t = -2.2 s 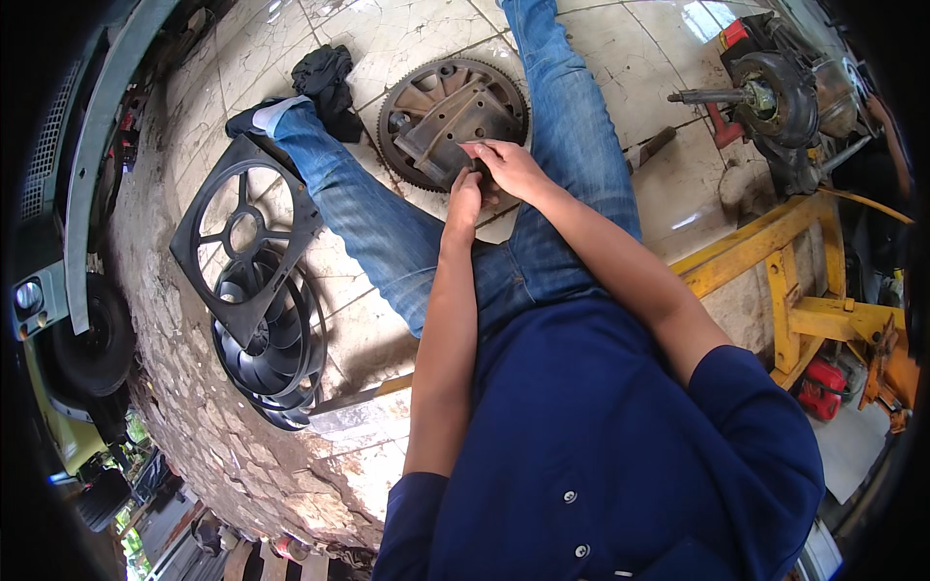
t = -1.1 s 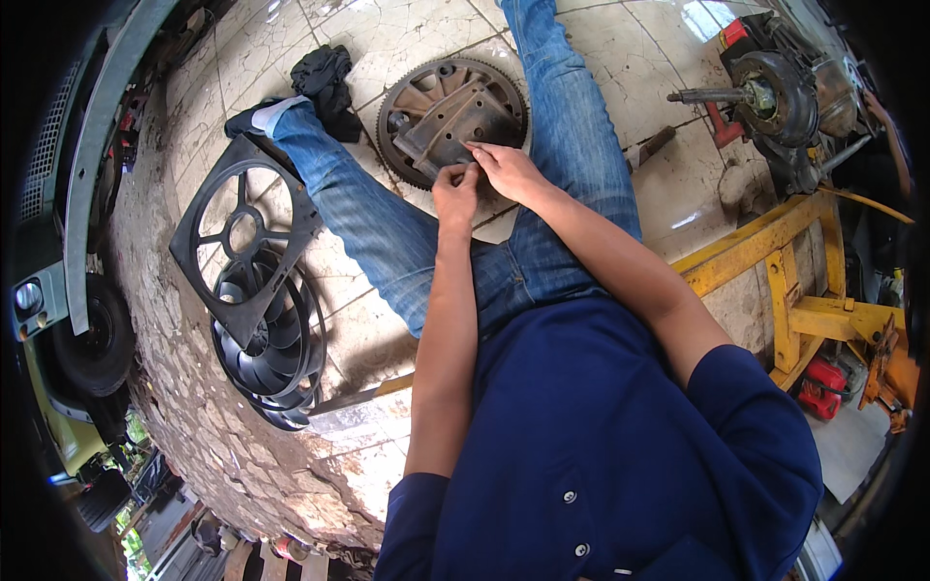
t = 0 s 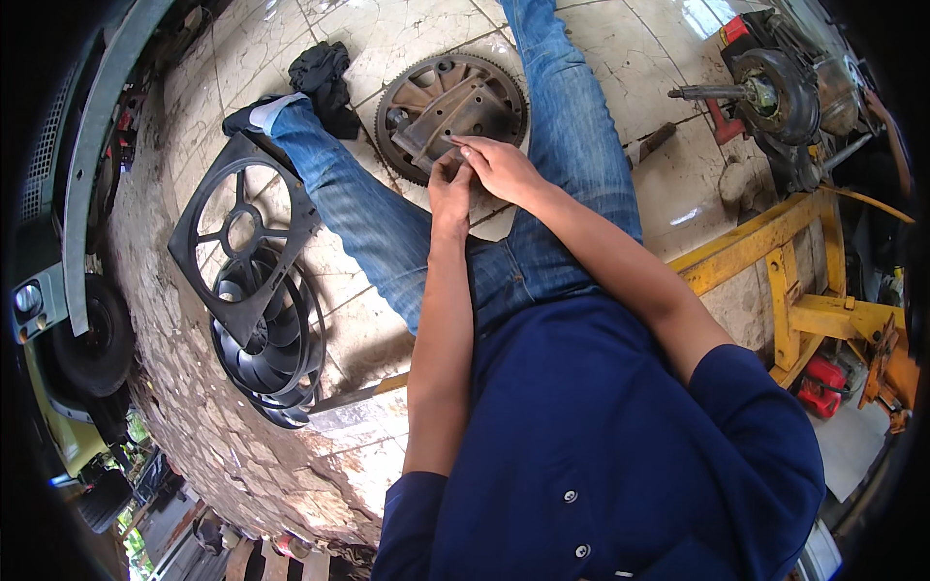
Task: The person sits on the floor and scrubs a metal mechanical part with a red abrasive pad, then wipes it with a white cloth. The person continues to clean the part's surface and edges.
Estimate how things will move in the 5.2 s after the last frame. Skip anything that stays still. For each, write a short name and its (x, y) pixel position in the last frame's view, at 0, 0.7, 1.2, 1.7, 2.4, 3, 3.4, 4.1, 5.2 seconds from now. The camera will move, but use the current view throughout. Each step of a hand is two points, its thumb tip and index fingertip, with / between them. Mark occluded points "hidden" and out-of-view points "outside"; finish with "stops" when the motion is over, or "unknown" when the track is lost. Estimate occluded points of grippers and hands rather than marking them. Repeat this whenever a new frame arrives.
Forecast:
left hand: (467, 159)/(460, 152) (482, 162)/(466, 152) (481, 164)/(461, 154) (462, 162)/(444, 154) (475, 161)/(457, 151) (470, 164)/(454, 154) (478, 166)/(461, 156) (486, 165)/(466, 152) (452, 156)/(455, 148)

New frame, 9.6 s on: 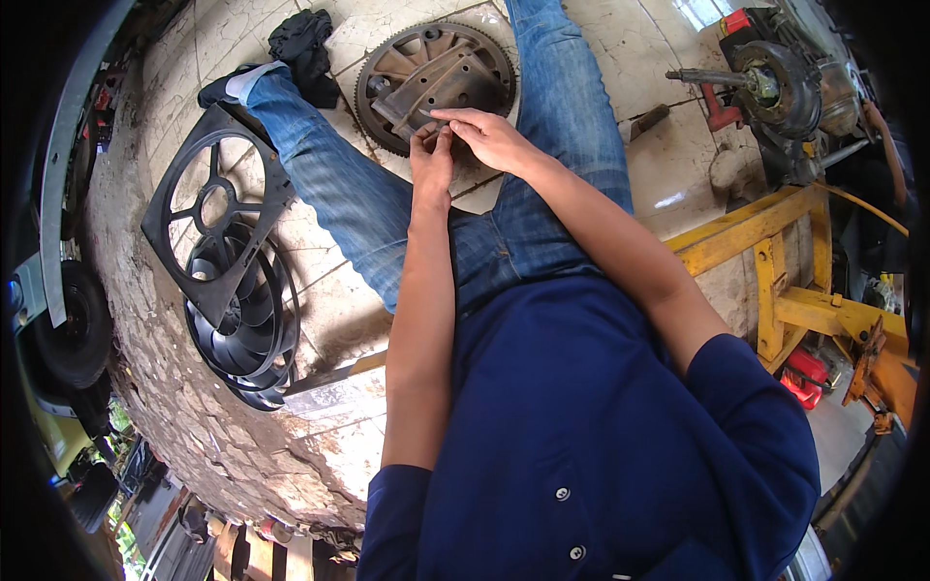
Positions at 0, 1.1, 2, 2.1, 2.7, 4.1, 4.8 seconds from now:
right hand: (454, 124)/(435, 114) (453, 108)/(433, 95) (454, 120)/(436, 114) stops

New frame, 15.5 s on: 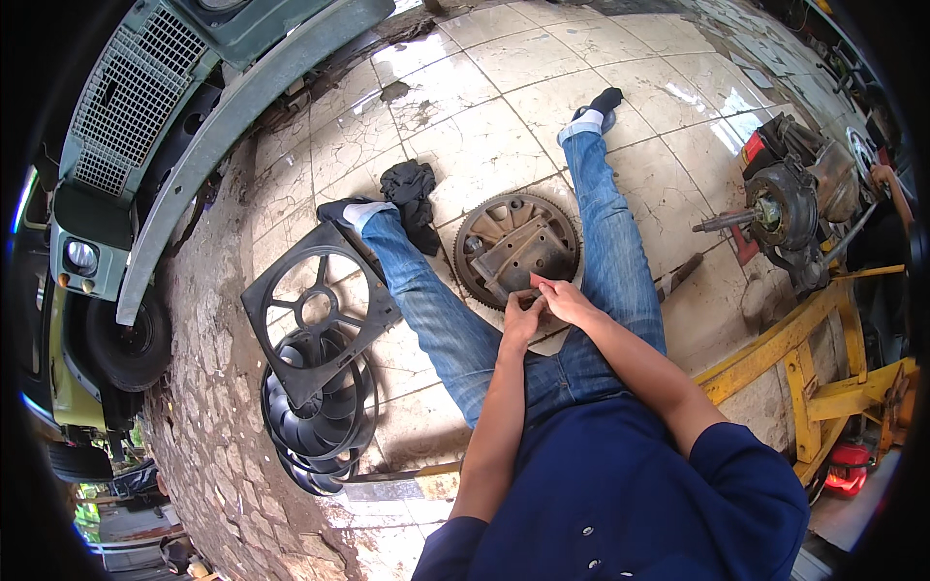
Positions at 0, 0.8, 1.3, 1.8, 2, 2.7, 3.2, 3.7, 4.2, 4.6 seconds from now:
left hand: (542, 296)/(528, 292) (543, 296)/(527, 292) (533, 293)/(520, 290) (531, 296)/(517, 292) (539, 294)/(526, 289) (535, 297)/(527, 293) (534, 298)/(526, 290) (531, 296)/(523, 287) (529, 296)/(520, 289) (524, 288)/(526, 287)

